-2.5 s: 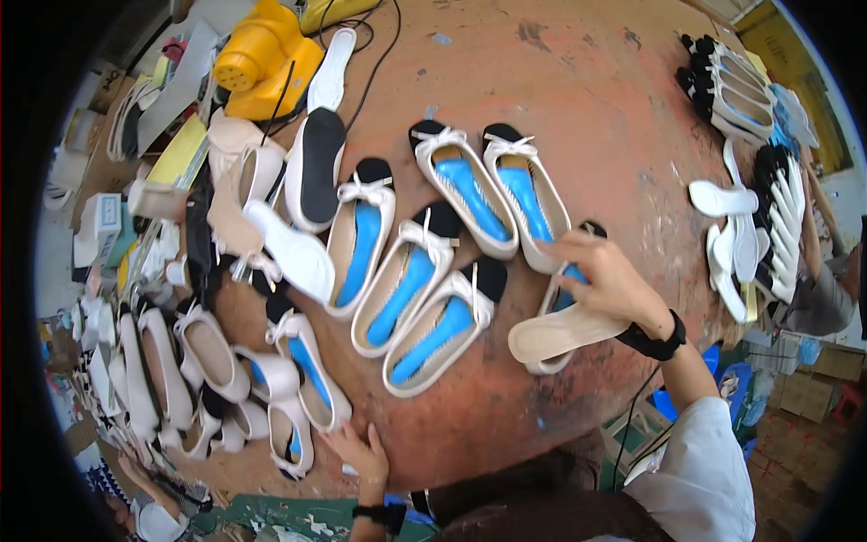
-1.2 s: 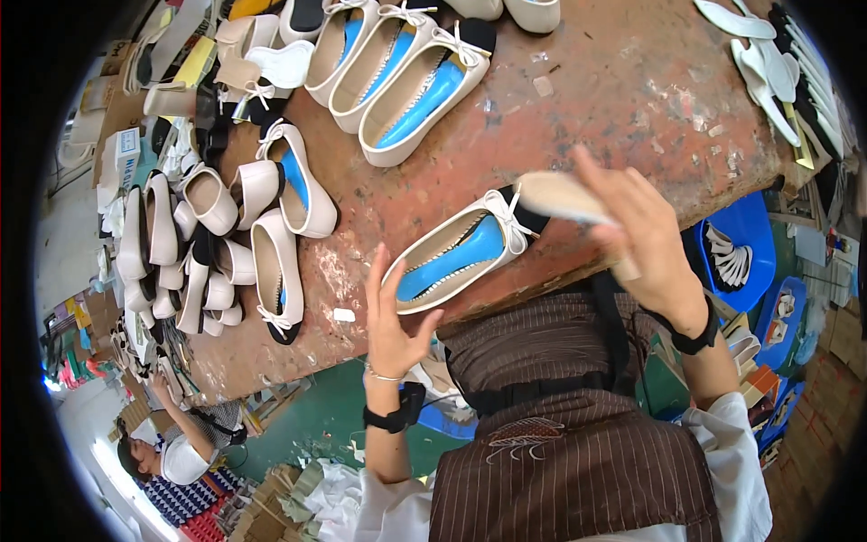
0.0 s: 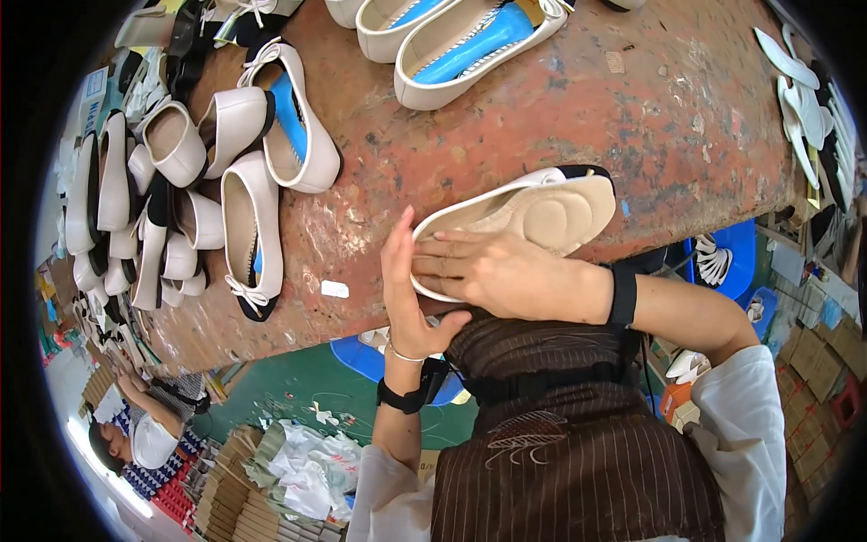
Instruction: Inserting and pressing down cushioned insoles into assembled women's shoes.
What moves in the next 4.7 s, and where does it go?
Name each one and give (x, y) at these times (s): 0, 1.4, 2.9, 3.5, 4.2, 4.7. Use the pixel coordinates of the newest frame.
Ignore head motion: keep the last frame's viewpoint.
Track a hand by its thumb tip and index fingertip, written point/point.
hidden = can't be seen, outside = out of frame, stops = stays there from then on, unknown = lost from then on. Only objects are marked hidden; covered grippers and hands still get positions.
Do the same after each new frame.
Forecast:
cream ballet flat with black toe: (504, 224) (529, 173) hidden hidden hidden hidden
cream ballet flat with black toe: outside outside outside outside outside (485, 226)
beige and white cushioned insole: (522, 228) (530, 195) hidden hidden hidden hidden
beige and white cushioned insole: (789, 53) (789, 53) (789, 53) (789, 54) hidden (688, 169)
beige and white cushioned insole: hidden hidden (759, 68) (694, 42) stops
beige and white cushioned insole: hidden hidden (756, 105) (729, 92) stops
beige and white cushioned insole: hidden hidden (776, 70) (709, 13) stops
white cushioned insole: hidden hidden (782, 92) (711, 15) stops
white cushioned insole: (786, 58) (786, 58) (753, 23) outside stops
left hand: (478, 309)/(398, 226) (562, 295)/(545, 265) (272, 96)/(245, 72) (256, 8)/outside (641, 64)/(632, 27) (429, 294)/(413, 264)
right hand: (456, 297)/(428, 275) (537, 225)/(516, 179) (742, 87)/(749, 83) (787, 73)/(787, 77) unknown

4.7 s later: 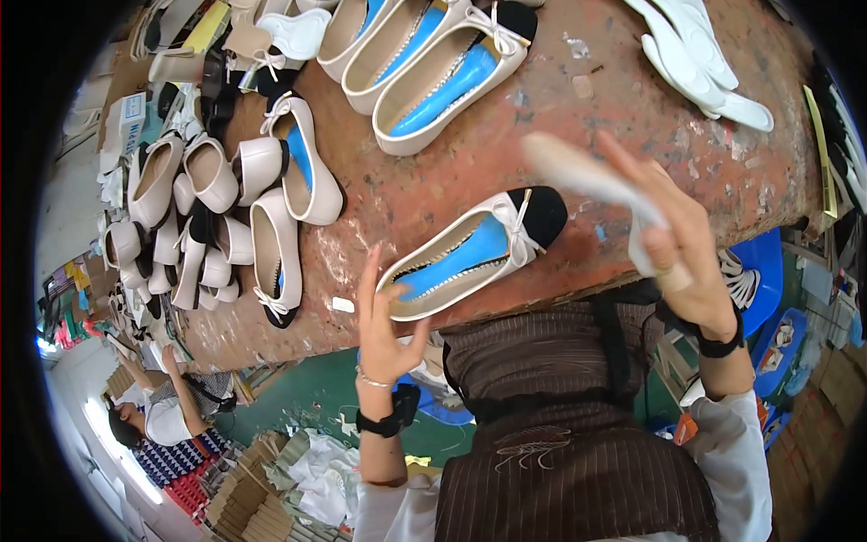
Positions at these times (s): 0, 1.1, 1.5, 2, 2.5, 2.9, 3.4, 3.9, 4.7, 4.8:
cream ballet flat with black toe: (470, 253) (461, 256) (470, 253) (485, 239) (487, 206) (489, 210) (482, 223) (132, 254) hidden hidden
cream ballet flat with black toe: (447, 81) (447, 81) (447, 81) (447, 81) (447, 81) (447, 81) (447, 81) (447, 81) (453, 256) (453, 254)
beige and white cushioned insole: (610, 190) (473, 257) (480, 253) (472, 223) (480, 224) (479, 221) (479, 233) hidden hidden hidden
beige and white cushioned insole: (673, 57) (673, 57) (673, 57) (673, 57) (673, 57) (673, 57) (673, 57) (659, 26) (522, 236) (514, 234)
left hand: (421, 313)/(404, 286) (458, 325)/(356, 266) (415, 295)/(407, 269) (517, 314)/(501, 285) (524, 314)/(512, 290) (529, 315)/(515, 296) (503, 326)/(492, 303) (155, 294)/(129, 281) (445, 310)/(405, 280) (451, 310)/(399, 273)
right hand: (622, 236)/(598, 153) (453, 299)/(435, 281) (454, 308)/(440, 291) (491, 181)/(484, 147) (490, 240)/(474, 191) (479, 255)/(461, 191) (494, 214)/(471, 179) (664, 36)/(678, 35) (501, 284)/(481, 249) (486, 293)/(465, 271)

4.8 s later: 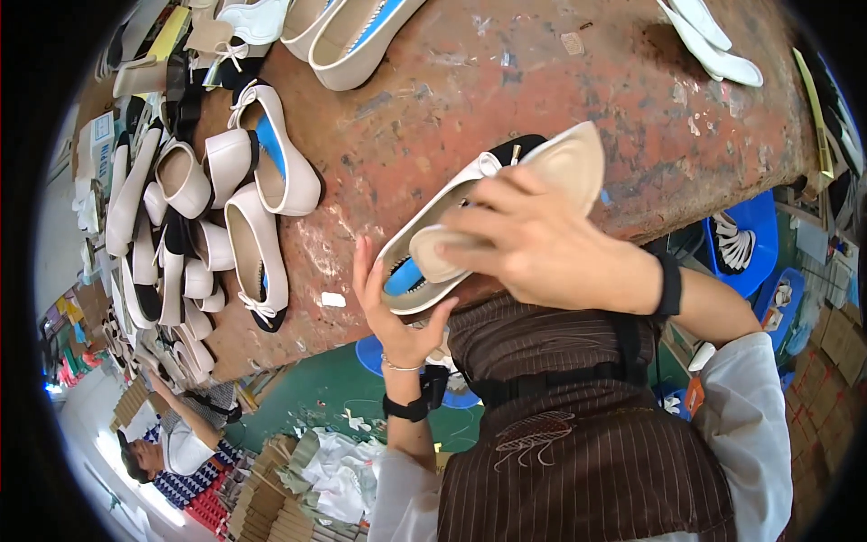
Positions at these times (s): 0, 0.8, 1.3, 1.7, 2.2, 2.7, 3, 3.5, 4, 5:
cream ballet flat with black toe: (447, 230) (441, 236) (448, 242) (457, 235) (456, 235) (460, 228) (456, 222) (475, 209) (473, 202) (476, 193)
beige and white cushioned insole: (512, 203) (477, 213) (500, 199) (480, 220) (473, 229) (470, 228) (466, 225) (476, 201) (462, 208) (463, 222)
left hand: (449, 293)/(388, 258) (466, 310)/(340, 277) (453, 294)/(398, 275) (470, 309)/(333, 288) (467, 309)/(328, 289) (413, 291)/(398, 261) (409, 290)/(397, 272) (485, 236)/(447, 190) (469, 215)/(428, 191) (524, 274)/(415, 254)
right hand: (487, 270)/(461, 248) (467, 285)/(444, 275) (508, 250)/(476, 238) (443, 283)/(428, 272) (445, 297)/(437, 282) (435, 300)/(414, 293) (456, 294)/(446, 285) (492, 250)/(519, 173) (457, 163)/(470, 91) (461, 204)/(466, 143)

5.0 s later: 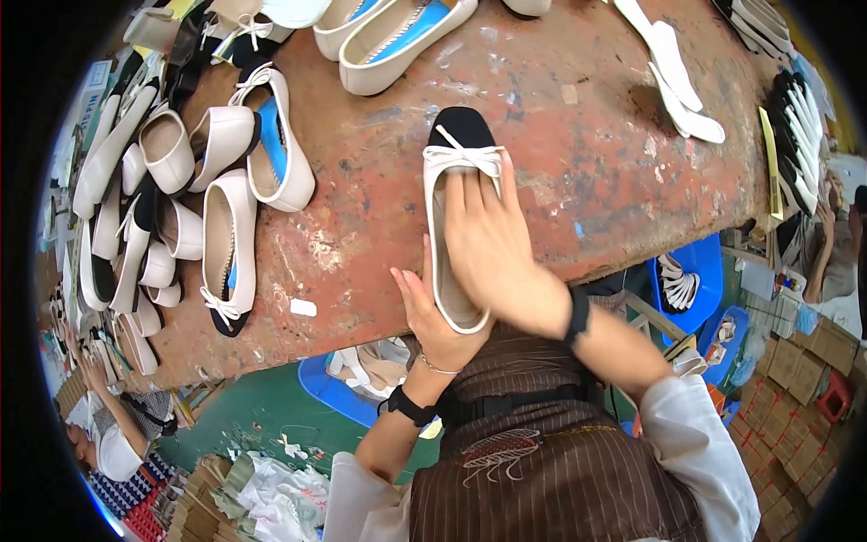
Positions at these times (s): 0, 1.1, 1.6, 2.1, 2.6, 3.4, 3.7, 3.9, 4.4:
cream ballet flat with black toe: (462, 217) (114, 145) hidden hidden hidden hidden hidden hidden hidden
cream ballet flat with black toe: (404, 41) (404, 41) (444, 226) (420, 253) (431, 253) (439, 219) (444, 198) (446, 200) (454, 199)
beige and white cushioned insole: (688, 115) (666, 125) (726, 193) (465, 234) (452, 248) (443, 205) (459, 263) (447, 215) (455, 219)
left hand: (497, 297)/(402, 266) (187, 137)/(157, 118) (406, 292)/(391, 288) (430, 319)/(305, 274) (433, 332)/(309, 273) (467, 303)/(434, 271) (485, 308)/(473, 277) (486, 306)/(480, 278) (491, 307)/(478, 286)
right hand: (450, 224)/(465, 168) (687, 116)/(716, 123) (753, 186)/(730, 143) (423, 310)/(392, 287) (410, 312)/(387, 292) (455, 175)/(450, 126) (471, 271)/(452, 237) (457, 225)/(426, 177) (460, 255)/(452, 185)

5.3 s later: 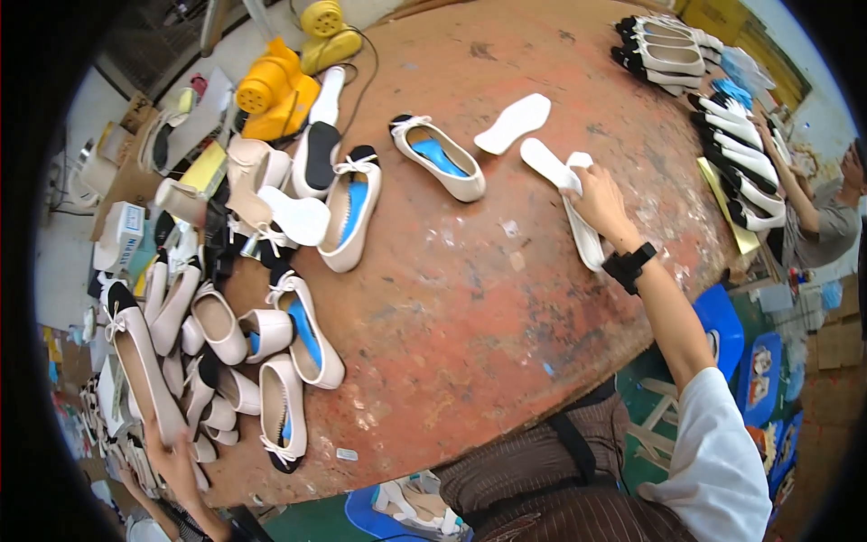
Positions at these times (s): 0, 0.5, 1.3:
cream ballet flat with black toe: (438, 157) (433, 153) (413, 411)
beige and white cushioned insole: (562, 176) (633, 208) (456, 383)
left hand: (184, 436)/(161, 413) (492, 197)/(467, 170) (436, 452)/(356, 423)
right hand: (566, 189)/(574, 173) (639, 191)/(622, 168) (443, 431)/(432, 422)

